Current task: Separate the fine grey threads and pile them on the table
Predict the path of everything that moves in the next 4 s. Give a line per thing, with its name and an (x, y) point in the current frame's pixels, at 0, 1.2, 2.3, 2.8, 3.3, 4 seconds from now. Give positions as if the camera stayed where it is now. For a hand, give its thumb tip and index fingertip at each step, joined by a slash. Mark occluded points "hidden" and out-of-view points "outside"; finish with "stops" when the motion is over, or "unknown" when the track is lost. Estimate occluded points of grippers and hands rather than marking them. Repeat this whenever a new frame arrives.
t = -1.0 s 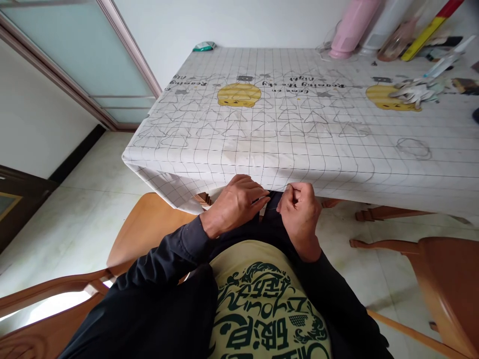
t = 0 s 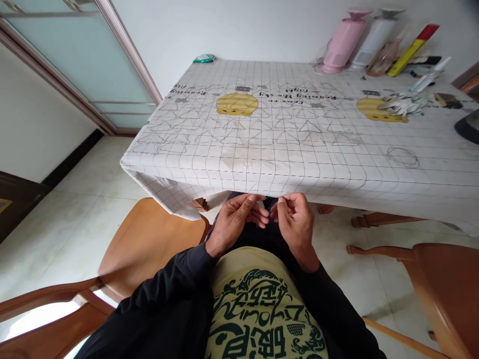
thin grey wire: (270, 208) (263, 210) (259, 218) (264, 218) (265, 217) (262, 225)
left hand: (259, 196)/(267, 201) (251, 202)/(261, 205) (260, 204)/(262, 206) (256, 203)/(258, 200) (256, 204)/(259, 207) (255, 209)/(259, 212)
right hand: (280, 198)/(282, 201) (271, 212)/(266, 212) (264, 226)/(255, 221) (271, 220)/(265, 218) (275, 219)/(270, 214) (289, 212)/(287, 204)

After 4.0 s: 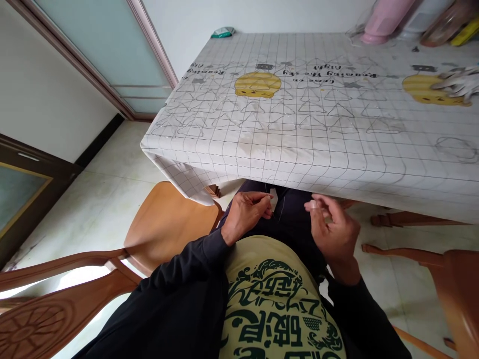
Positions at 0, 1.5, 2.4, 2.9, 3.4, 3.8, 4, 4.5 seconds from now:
thin grey wire: (278, 214) (275, 220) (278, 211) (276, 211) (273, 214) (272, 211) (272, 208) (274, 204)
left hand: (272, 198)/(276, 201) (265, 202)/(265, 212) (266, 195)/(268, 200) (265, 196)/(267, 201) (261, 198)/(263, 206) (260, 193)/(263, 198) (262, 190)/(264, 194) (266, 196)/(266, 196)
right hand: (310, 203)/(308, 195) (286, 205)/(265, 202) (294, 198)/(283, 189) (284, 198)/(275, 199) (285, 206)/(273, 205) (293, 198)/(288, 188) (280, 206)/(280, 205) (285, 207)/(275, 204)

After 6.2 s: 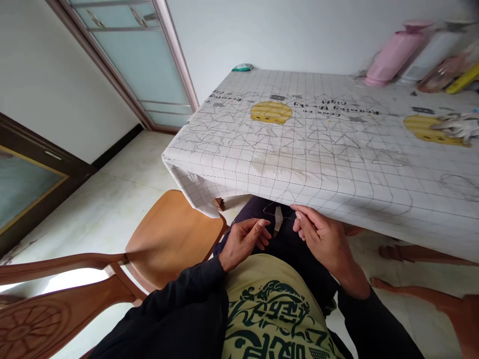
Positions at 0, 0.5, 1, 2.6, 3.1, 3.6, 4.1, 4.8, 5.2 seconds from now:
thin grey wire: (278, 212) (242, 158) (243, 151) hidden hidden hidden hidden hidden hidden
thin grey wire: hidden hidden hidden outside (327, 189) (302, 209) (295, 203) (293, 214) (293, 221)
left hand: (266, 221)/(272, 227) (265, 233)/(265, 245) (261, 232)/(263, 243) (279, 233)/(277, 234) (308, 200)/(300, 188) (293, 193)/(295, 198) (287, 195)/(291, 196) (285, 203)/(288, 204) (284, 210)/(288, 212)
right hand: (297, 214)/(287, 209) (249, 158)/(247, 162) (249, 153)/(248, 157) outside (349, 190)/(345, 198) (316, 201)/(313, 207) (309, 210)/(302, 210) (308, 212)/(304, 207) (301, 209)/(288, 205)

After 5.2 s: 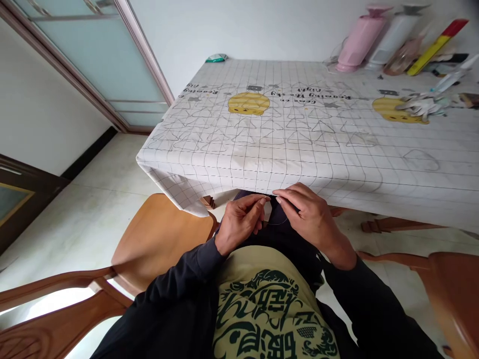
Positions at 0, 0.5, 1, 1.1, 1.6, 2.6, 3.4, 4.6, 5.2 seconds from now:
thin grey wire: (275, 210) (267, 208) (266, 208) (266, 207) (266, 207) (274, 202) (264, 210) (268, 201) (263, 199)
left hand: (266, 200)/(272, 202) (259, 191)/(263, 204) (257, 190)/(262, 196) (257, 189)/(262, 196) (259, 186)/(264, 195) (264, 201)/(269, 206) (263, 213)/(263, 218) (255, 203)/(255, 206) (249, 204)/(251, 210)
right hand: (282, 197)/(269, 195) (274, 201)/(263, 208) (277, 205)/(269, 219) (276, 205)/(267, 219) (277, 207)/(264, 217) (282, 196)/(279, 213) (273, 203)/(267, 208) (283, 200)/(277, 197) (283, 200)/(280, 197)

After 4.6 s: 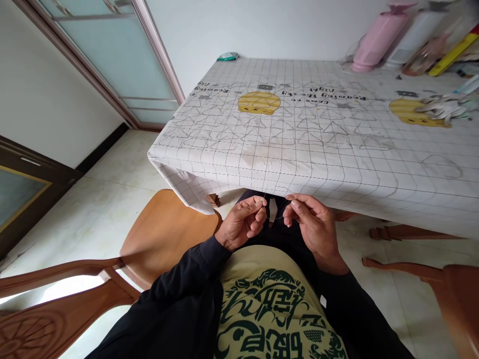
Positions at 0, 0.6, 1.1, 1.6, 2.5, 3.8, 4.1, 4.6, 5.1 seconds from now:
thin grey wire: (277, 200) (272, 199) (276, 203) (277, 204) (264, 217) (277, 210) (280, 204) stops
left hand: (264, 202)/(264, 206) (258, 203)/(259, 209) (268, 206)/(269, 208) (271, 211)/(270, 202) (277, 195)/(277, 196) (279, 180)/(281, 187) (271, 196)/(269, 200) (273, 203)/(277, 203) (271, 204)/(276, 207)
right hand: (293, 201)/(287, 198) (293, 201)/(290, 197) (298, 200)/(294, 196) (292, 204)/(287, 200) (280, 206)/(276, 207) (293, 195)/(289, 206) (297, 194)/(294, 208) (295, 197)/(291, 207) (294, 199)/(290, 209)

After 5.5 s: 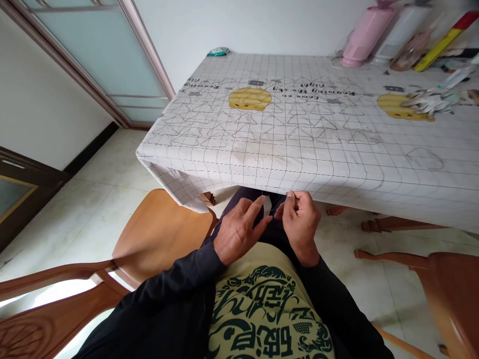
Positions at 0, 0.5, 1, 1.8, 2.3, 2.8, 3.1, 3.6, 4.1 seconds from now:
thin grey wire: (275, 202) (270, 205) (269, 205) (270, 208) (265, 204) (245, 160) (241, 154) hidden hidden
left hand: (269, 217)/(267, 197) (270, 220)/(260, 219) (266, 218)/(262, 219) (254, 218)/(263, 212) (248, 216)/(243, 200) (249, 224)/(249, 217) (248, 224)/(249, 219) (249, 223)/(249, 220) (256, 227)/(255, 226)
right hand: (289, 193)/(288, 203) (280, 203)/(280, 212) (283, 206)/(282, 223) (284, 210)/(283, 224) (284, 204)/(280, 214) (252, 137)/(255, 149) (242, 138)/(247, 143) (301, 174)/(298, 181) (423, 166)/(417, 166)

